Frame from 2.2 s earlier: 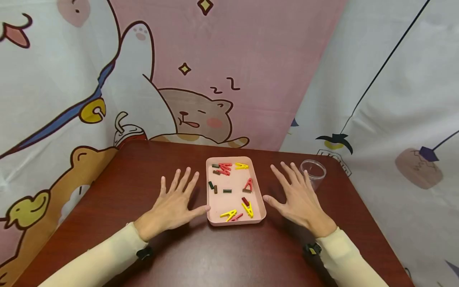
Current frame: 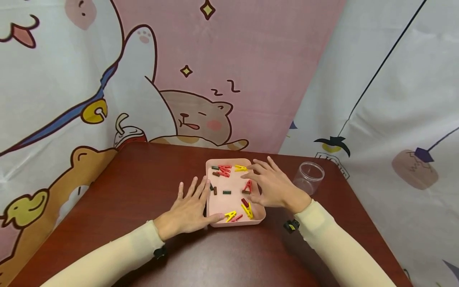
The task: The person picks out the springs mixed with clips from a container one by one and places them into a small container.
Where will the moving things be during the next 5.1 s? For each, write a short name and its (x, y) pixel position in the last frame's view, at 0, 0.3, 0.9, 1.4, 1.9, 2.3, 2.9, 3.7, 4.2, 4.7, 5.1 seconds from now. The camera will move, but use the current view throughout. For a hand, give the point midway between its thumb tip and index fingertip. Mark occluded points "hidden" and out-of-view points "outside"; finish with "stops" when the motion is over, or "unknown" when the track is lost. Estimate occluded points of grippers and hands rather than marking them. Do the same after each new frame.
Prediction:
small red spring: (245, 203) (245, 203) (245, 203) (245, 203) (243, 201) (242, 200) (243, 200) (244, 195) (249, 188) (255, 185) (261, 182)
right hand: (250, 189) (250, 191) (248, 199) (249, 202) (250, 203) (250, 203) (251, 204) (249, 199) (254, 192) (261, 187) (268, 185)

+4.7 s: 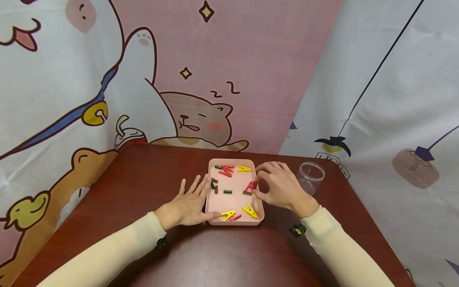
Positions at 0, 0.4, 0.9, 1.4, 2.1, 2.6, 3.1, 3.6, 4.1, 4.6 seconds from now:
small red spring: (255, 185) (261, 182) (271, 177) (285, 171) (301, 167) (307, 167) (308, 167) (297, 183) stops
right hand: (261, 188) (268, 185) (278, 181) (290, 175) (307, 172) (313, 171) (315, 171) (314, 164) (310, 164) (304, 166)

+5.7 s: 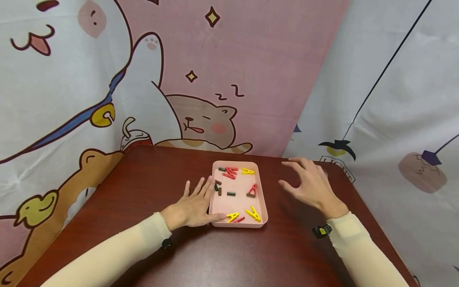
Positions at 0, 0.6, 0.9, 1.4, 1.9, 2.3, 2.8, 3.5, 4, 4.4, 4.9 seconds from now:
right hand: (287, 173) (273, 175) (267, 176) (257, 178) (246, 180) (239, 181) (231, 185) (226, 192) stops

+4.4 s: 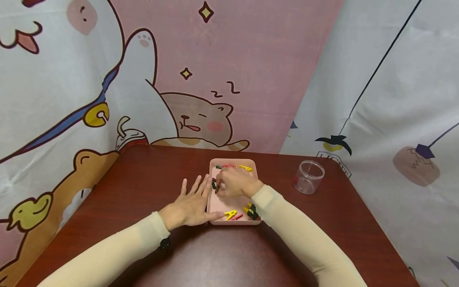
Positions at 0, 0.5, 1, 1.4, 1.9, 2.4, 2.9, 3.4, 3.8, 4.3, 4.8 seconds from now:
small brown spring: (217, 190) (217, 188) (220, 183) (225, 178) (233, 175) (241, 174) (251, 173) (259, 174) (269, 173) (280, 171) (289, 167)
right hand: (223, 190) (222, 190) (225, 187) (230, 181) (238, 179) (246, 178) (256, 177) (266, 177) (275, 175) (286, 174) (295, 170)

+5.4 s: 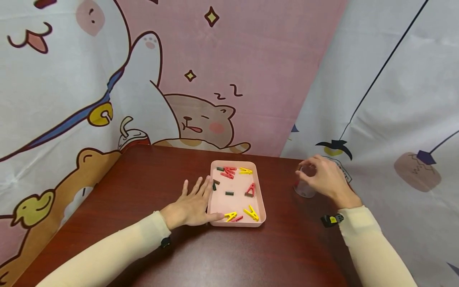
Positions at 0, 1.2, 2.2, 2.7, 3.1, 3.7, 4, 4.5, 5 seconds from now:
small brown spring: (300, 167) (312, 167) hidden hidden hidden hidden hidden hidden hidden
right hand: (304, 172) (316, 171) (315, 167) (313, 167) (308, 166) (296, 171) (290, 174) (276, 176) (265, 180)

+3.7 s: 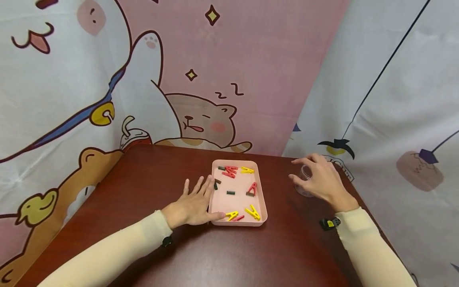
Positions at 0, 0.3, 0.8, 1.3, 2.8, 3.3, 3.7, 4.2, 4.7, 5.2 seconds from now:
right hand: (297, 170) (291, 173) (277, 175) (266, 180) (250, 181) (244, 181) (239, 183) (236, 189) (235, 191) (234, 193)

